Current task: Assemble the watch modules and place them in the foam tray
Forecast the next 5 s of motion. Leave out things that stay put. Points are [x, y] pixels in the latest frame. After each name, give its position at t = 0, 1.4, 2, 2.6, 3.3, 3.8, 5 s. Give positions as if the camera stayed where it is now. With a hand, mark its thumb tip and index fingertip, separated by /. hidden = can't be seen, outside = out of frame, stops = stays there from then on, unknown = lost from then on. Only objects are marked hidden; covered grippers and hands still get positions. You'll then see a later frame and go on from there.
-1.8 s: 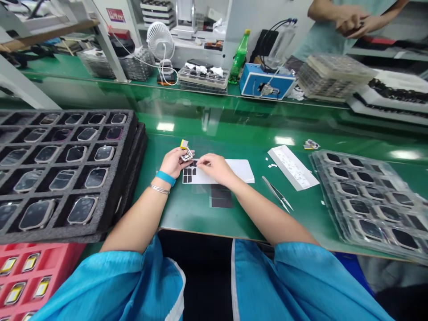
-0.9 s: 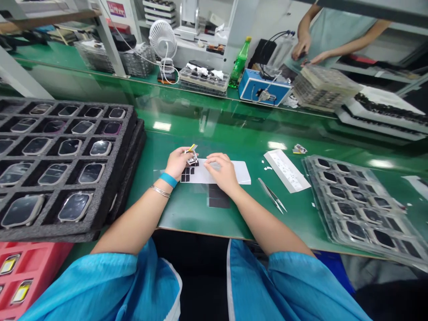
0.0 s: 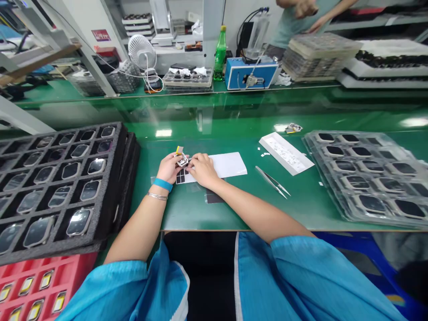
watch module with yellow battery: [181, 160] [192, 167] [192, 167] [196, 165] [193, 165] [196, 162] [198, 164]
left hand: [182, 156]/[182, 153] [198, 163]/[197, 161] [197, 163]/[196, 160] [199, 168]/[199, 159] [193, 160]/[197, 156] [201, 165]/[200, 156] [204, 172]/[202, 162]
right hand: [186, 169]/[187, 169] [196, 167]/[196, 160] [196, 168]/[195, 167] [199, 158]/[199, 159] [196, 165]/[192, 168] [195, 166]/[192, 152] [193, 170]/[188, 157]

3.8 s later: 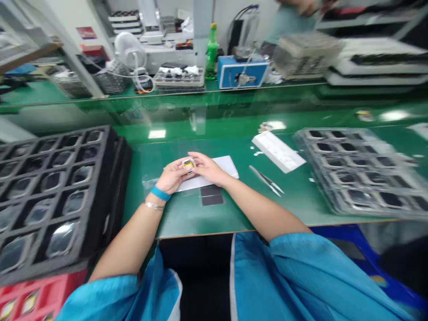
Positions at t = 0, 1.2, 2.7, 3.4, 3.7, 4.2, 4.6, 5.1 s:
watch module with yellow battery: [265, 127] [265, 127] hidden [241, 130] [234, 125] [191, 159] stops
white sheet of black adhesive pads: [205, 175] [205, 175] [187, 180] [198, 174] stops
left hand: [193, 168]/[192, 158] [197, 175]/[194, 164] outside unknown
right hand: [188, 169]/[183, 154] [186, 173]/[180, 160] [191, 165]/[191, 159] [241, 127]/[247, 121] [230, 125]/[234, 122] [196, 159]/[196, 153] [195, 165]/[194, 163] [196, 165]/[191, 165]

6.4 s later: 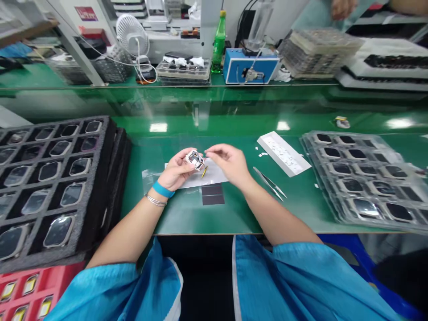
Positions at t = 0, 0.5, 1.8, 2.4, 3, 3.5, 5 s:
watch module with yellow battery: [196, 160] [196, 160] [196, 160] [193, 160] [202, 167] [199, 170] [169, 154]
left hand: [197, 165]/[194, 151] [198, 167]/[195, 152] [199, 164]/[198, 153] [192, 164]/[194, 151] [201, 167]/[205, 159] [201, 167]/[202, 163] [171, 157]/[175, 152]
right hand: [208, 152]/[208, 150] [204, 159]/[203, 159] [204, 160]/[201, 161] [209, 161]/[207, 153] [207, 160]/[200, 153] [203, 163]/[197, 157] [169, 170]/[172, 175]

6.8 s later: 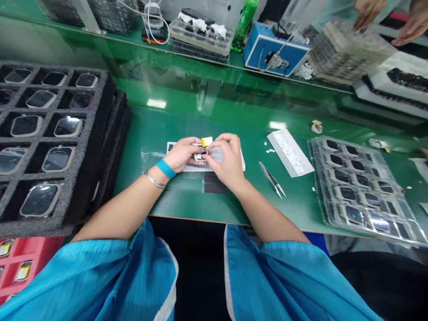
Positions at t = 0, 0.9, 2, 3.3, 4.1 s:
watch module with yellow battery: [201, 153] [206, 151] [177, 170] hidden hidden
watch module with yellow battery: [316, 127] [316, 127] hidden [304, 117] [226, 119]
left hand: [205, 151]/[204, 147] [204, 149]/[212, 143] [179, 177]/[191, 149] [185, 152]/[193, 144] [204, 138]/[211, 136]
right hand: [205, 153]/[209, 149] [208, 149]/[204, 152] [204, 152]/[209, 135] [303, 115]/[304, 119] [217, 120]/[214, 113]

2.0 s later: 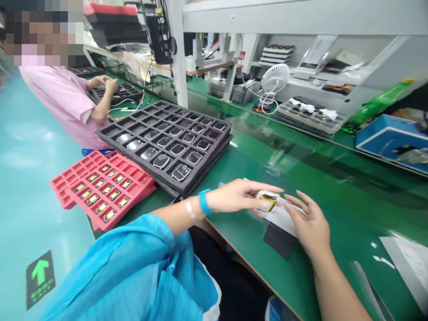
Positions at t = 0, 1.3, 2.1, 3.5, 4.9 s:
watch module with yellow battery: hidden outside [300, 188] [271, 189] [274, 192]
left hand: [271, 206]/[285, 192] [282, 192]/[293, 190] [291, 190]/[298, 193] [296, 210]/[295, 189] [296, 205]/[295, 188]
right hand: [284, 203]/[292, 191] outside [310, 183]/[308, 175] [291, 201]/[285, 201] [297, 196]/[298, 196]

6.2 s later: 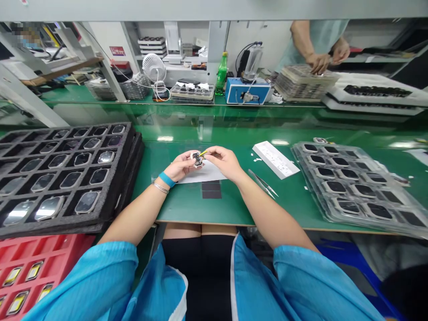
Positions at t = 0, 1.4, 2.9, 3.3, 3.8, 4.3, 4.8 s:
watch module with yellow battery: [198, 159] [178, 158] [193, 166] stops
left hand: [197, 160]/[200, 153] [179, 155]/[179, 153] [196, 165]/[196, 161] stops
right hand: [204, 157]/[203, 155] [178, 176]/[178, 179] [195, 167]/[200, 163] [196, 168]/[196, 167] [197, 160]/[198, 157] [198, 159]/[199, 160] [195, 161]/[193, 162]

